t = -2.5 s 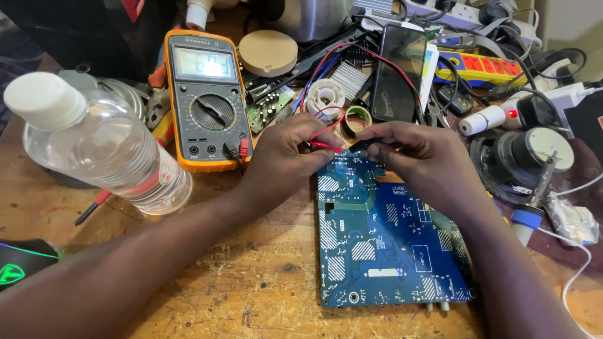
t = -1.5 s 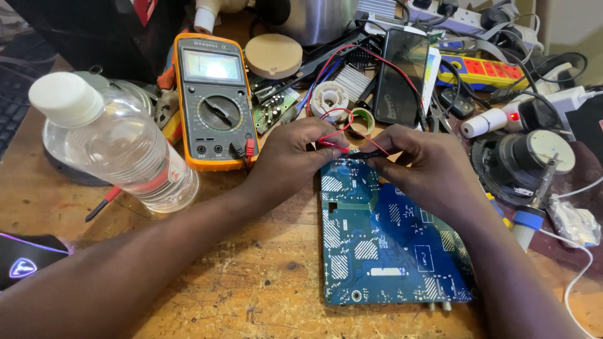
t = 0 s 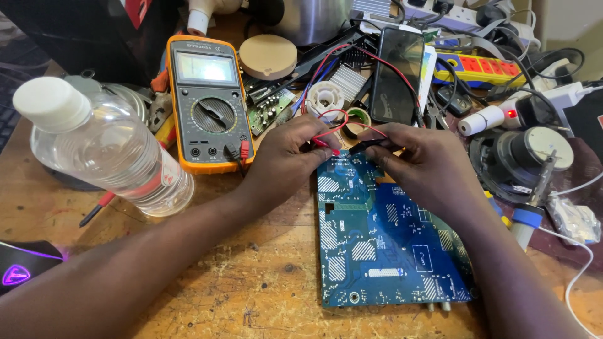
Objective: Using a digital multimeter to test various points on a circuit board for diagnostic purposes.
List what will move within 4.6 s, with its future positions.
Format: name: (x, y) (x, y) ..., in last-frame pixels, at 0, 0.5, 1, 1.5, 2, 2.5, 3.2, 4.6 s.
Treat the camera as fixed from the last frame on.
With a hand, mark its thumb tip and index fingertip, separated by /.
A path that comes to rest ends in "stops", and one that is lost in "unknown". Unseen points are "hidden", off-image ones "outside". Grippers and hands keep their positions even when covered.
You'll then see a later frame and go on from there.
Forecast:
black multimeter test lead clip: (364, 146) (364, 146) (364, 146) (364, 146) (389, 131) (416, 126) (409, 133) (392, 151)
left hand: (332, 151)/(337, 151) (332, 150)/(337, 150) (334, 149)/(338, 148) (334, 149)/(339, 146) (335, 150)/(340, 147) (336, 152)/(342, 147) (327, 134)/(335, 129) (332, 146)/(332, 136)
right hand: (368, 153)/(359, 139) (370, 152)/(363, 137) (369, 152)/(361, 139) (369, 153)/(362, 143) (394, 137)/(388, 126) (418, 128)/(411, 106) (404, 129)/(394, 108) (382, 159)/(369, 137)

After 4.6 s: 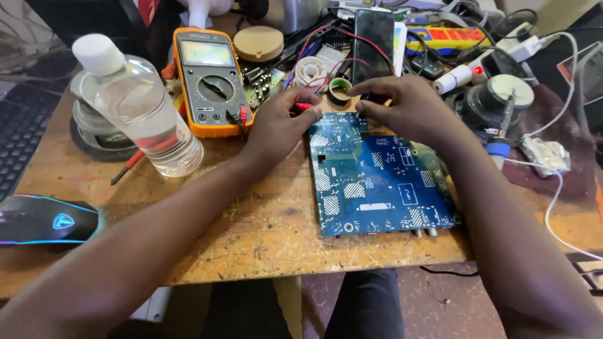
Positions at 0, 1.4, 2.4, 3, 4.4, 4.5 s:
black multimeter test lead clip: (369, 102) (343, 116) (340, 111) (344, 108) (352, 114) (353, 113)
blue circuit board: (376, 177) (345, 185) stops
left hand: (319, 106)/(318, 99) (324, 110)/(324, 108) (325, 112)/(328, 107) (329, 114)/(335, 108) (305, 108)/(321, 98) (309, 108)/(322, 98)
right hand: (362, 109)/(349, 93) (340, 110)/(341, 109) (338, 111)/(335, 108) (345, 108)/(343, 104) (351, 95)/(343, 89) (350, 92)/(341, 87)

